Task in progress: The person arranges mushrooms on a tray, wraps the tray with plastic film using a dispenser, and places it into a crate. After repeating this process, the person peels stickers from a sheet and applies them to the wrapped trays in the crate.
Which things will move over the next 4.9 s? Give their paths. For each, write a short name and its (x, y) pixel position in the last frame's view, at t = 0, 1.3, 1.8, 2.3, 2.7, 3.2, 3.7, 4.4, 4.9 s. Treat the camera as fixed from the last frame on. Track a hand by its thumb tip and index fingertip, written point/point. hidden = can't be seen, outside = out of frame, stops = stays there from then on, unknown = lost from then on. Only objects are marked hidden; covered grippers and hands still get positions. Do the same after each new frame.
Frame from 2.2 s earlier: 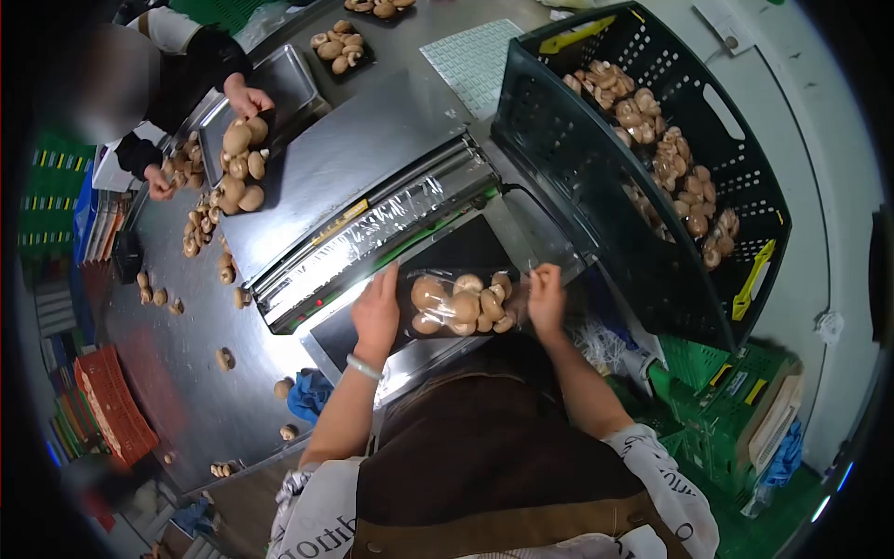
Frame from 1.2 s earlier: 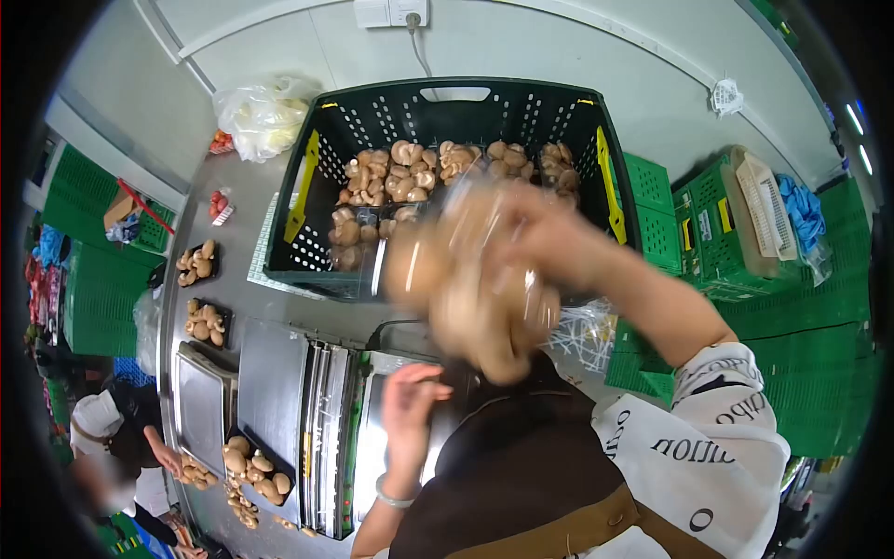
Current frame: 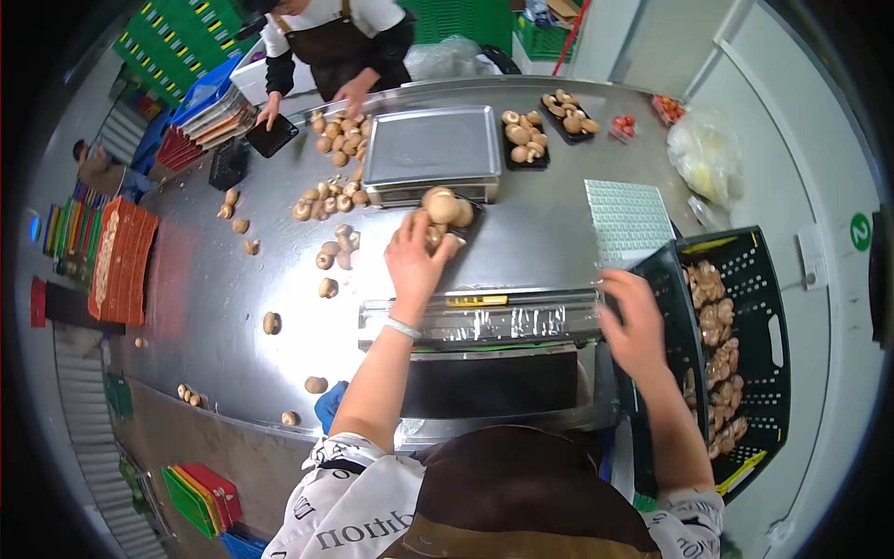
black tray of mushrooms: hidden hidden hidden hidden hidden hidden (663, 387) (663, 387) (636, 411)
black tray of mushrooms: (447, 224) (479, 258) (475, 268) (483, 306) (486, 386) (492, 401) (520, 416) (595, 482) (731, 468)
clear plastic wrap film: (489, 323) (483, 314) (472, 260) (482, 310) (492, 317) stops
left hand: (450, 240)/(427, 216) (374, 293)/(368, 310) (436, 232)/(438, 236) (424, 280)/(426, 289) (445, 362)/(439, 371) (419, 376)/(410, 373) (513, 379)/(524, 361) (591, 479)/(598, 474) (701, 443)/(708, 448)
right hand: (605, 310)/(607, 288) (592, 296)/(588, 311) (509, 227)/(514, 226) (533, 268)/(533, 278) (527, 351)/(534, 362) (574, 391)/(580, 387) (552, 416)/(546, 410) (642, 528)/(672, 473) (748, 460)/(767, 459)

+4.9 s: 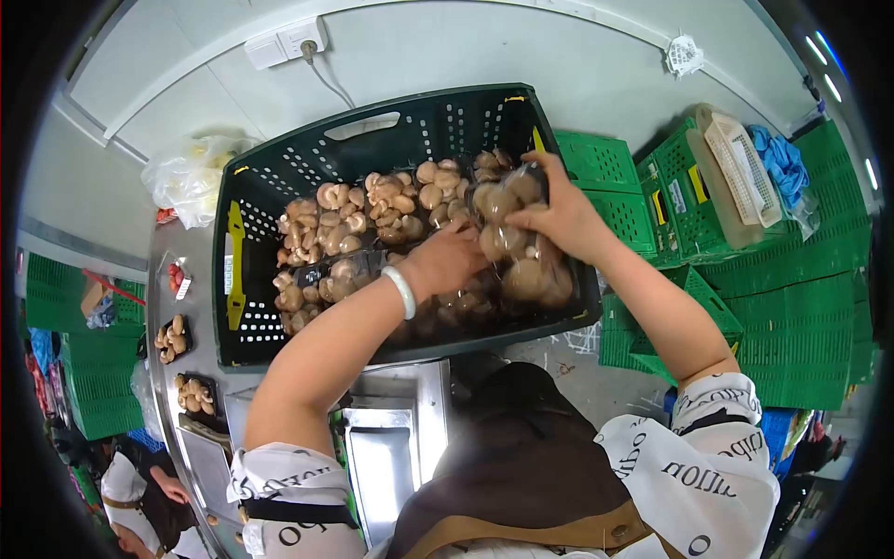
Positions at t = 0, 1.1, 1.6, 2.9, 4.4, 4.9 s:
black tray of mushrooms: (461, 286) (474, 283) (378, 296) stops
black tray of mushrooms: (522, 240) (535, 256) (460, 312) hidden (489, 280) (489, 280)
sheet of green and white stickers: (237, 335) (237, 335) (237, 335) (153, 364) (333, 472) (326, 455)
left hand: (476, 280)/(489, 259) (473, 286)/(480, 266) (194, 380)/(199, 386) (154, 388)/(142, 377) (279, 508)/(251, 508) (276, 479)/(272, 480)
right hand: (512, 219)/(531, 156) (532, 241)/(528, 230) (369, 358)/(366, 341) (207, 408)/(178, 374) (307, 455)/(293, 442) (283, 434)/(288, 414)

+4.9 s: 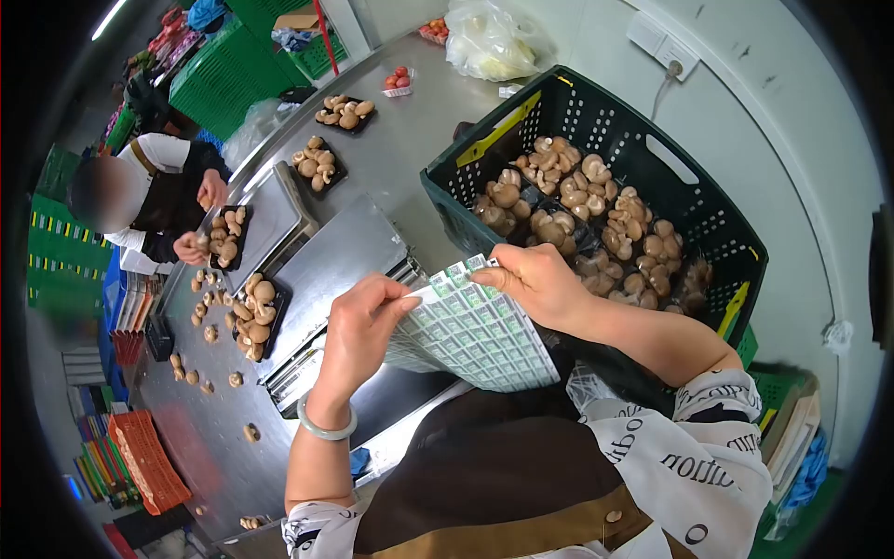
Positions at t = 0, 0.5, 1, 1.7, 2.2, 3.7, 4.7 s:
sheet of green and white stickers: (468, 328) (482, 268) (482, 246) (504, 279) (486, 295) (525, 345) (508, 331)
left hand: (410, 303)/(403, 300) (434, 264)/(426, 259) (429, 254)/(421, 253) (433, 270)/(428, 268) (448, 272)/(440, 263) (488, 318)/(472, 314) (448, 303)/(431, 310)
right hand: (476, 281)/(494, 274) (475, 259)/(485, 241) (524, 191)/(533, 181) (611, 258)/(608, 241) (512, 266)/(507, 225) (529, 300)/(535, 291) (691, 312)/(690, 297)

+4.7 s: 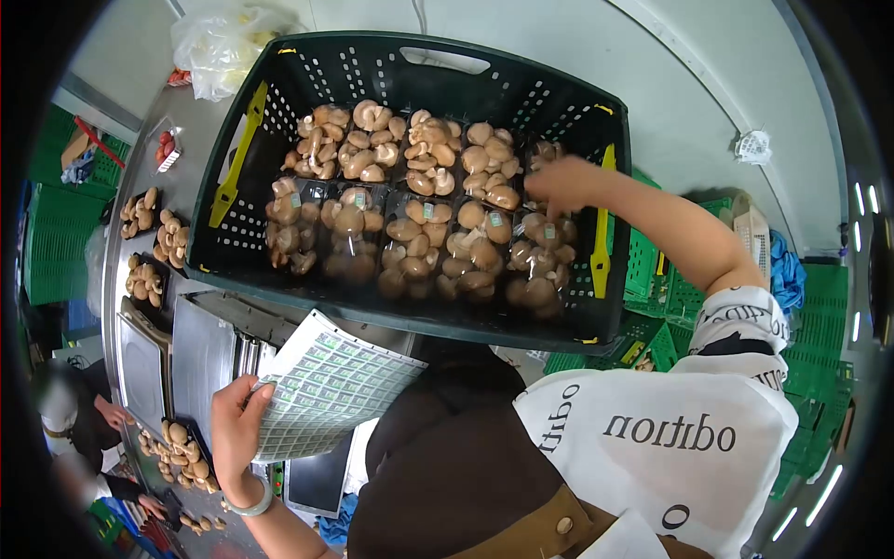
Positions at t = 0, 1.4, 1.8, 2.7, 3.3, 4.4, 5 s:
sheet of green and white stickers: (328, 389) (371, 353) (364, 375) (349, 359) (308, 376) (193, 205) (200, 232)
left hand: (268, 388)/(262, 402) (275, 347)/(262, 343) (260, 345)/(256, 342) (236, 332)/(246, 336) (198, 365)/(208, 369) (177, 269)/(163, 257) (190, 466)/(169, 464)
right hand: (554, 211)/(546, 195) (343, 301)/(361, 282) (288, 327)/(280, 311) (262, 232)/(263, 228) (428, 106)/(428, 99) (283, 141)/(273, 140) (183, 457)/(166, 450)

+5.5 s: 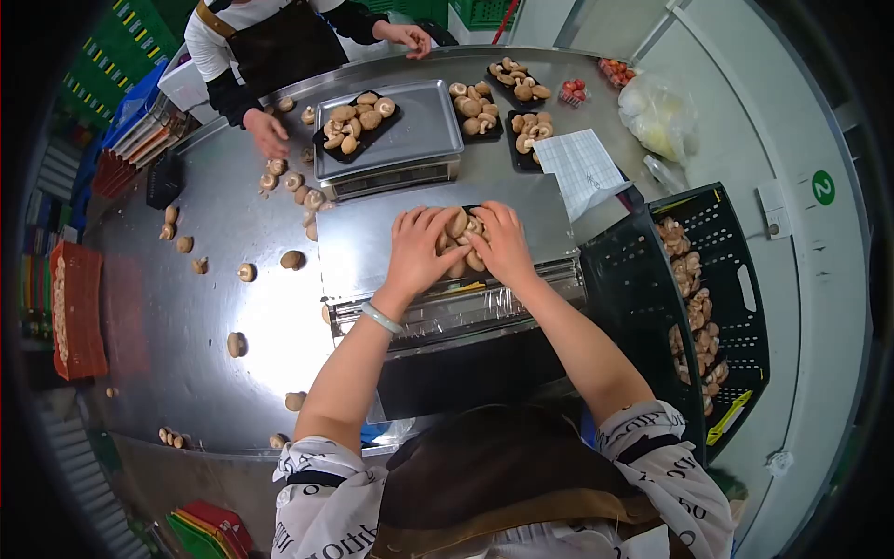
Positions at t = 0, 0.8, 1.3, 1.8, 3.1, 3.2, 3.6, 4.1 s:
black tray of mushrooms: (460, 243) (468, 244) (455, 247) (476, 293) (509, 388) (529, 401) (523, 389) (593, 482)
clear plastic wrap film: (458, 310) (474, 305) (449, 240) (473, 296) (475, 310) stops
left hand: (464, 249)/(454, 212) (380, 306)/(375, 325) (412, 208)/(409, 210) (418, 273)/(416, 281) (417, 372)/(410, 368) (424, 374)/(421, 370) (502, 353)/(515, 334) (610, 471)/(616, 448)
right hand: (469, 238)/(477, 212) (565, 280)/(567, 293) (493, 195)/(496, 197) (529, 254)/(524, 262) (575, 367)/(574, 361) (611, 385)/(613, 380) (563, 385)/(556, 377) (599, 433)/(593, 409)

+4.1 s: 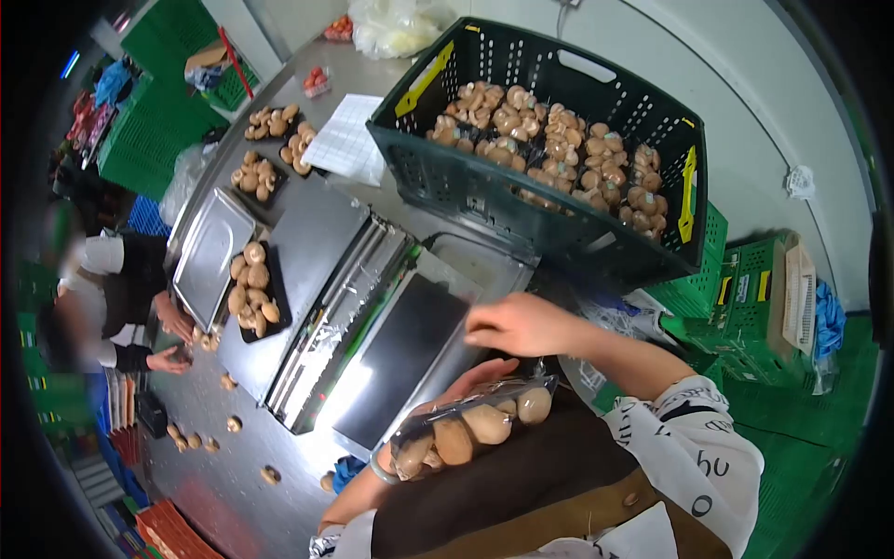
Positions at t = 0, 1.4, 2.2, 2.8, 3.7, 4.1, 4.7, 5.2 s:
black tray of mushrooms: (472, 426) hidden (472, 90) stops
black tray of mushrooms: (256, 289) (267, 282) (273, 301) (273, 301) (288, 347) (391, 368) (426, 367) (482, 391)
clear plastic wrap film: (339, 328) (339, 328) (335, 335) (239, 294) (308, 345) (341, 329) stops
left hand: (484, 404)/(501, 364) (255, 289)/(244, 285) (277, 397)/(277, 407) (169, 350)/(176, 342) (243, 371)/(262, 379) (344, 380)/(351, 390) (355, 400)/(347, 396) (459, 373)/(439, 339)
right hand: (474, 359)/(471, 332) (363, 96)/(357, 79) (362, 261)/(371, 247) (239, 197)/(240, 207) (284, 283)/(302, 285) (384, 318)/(400, 315) (485, 297)/(490, 289) (466, 392)/(457, 398)

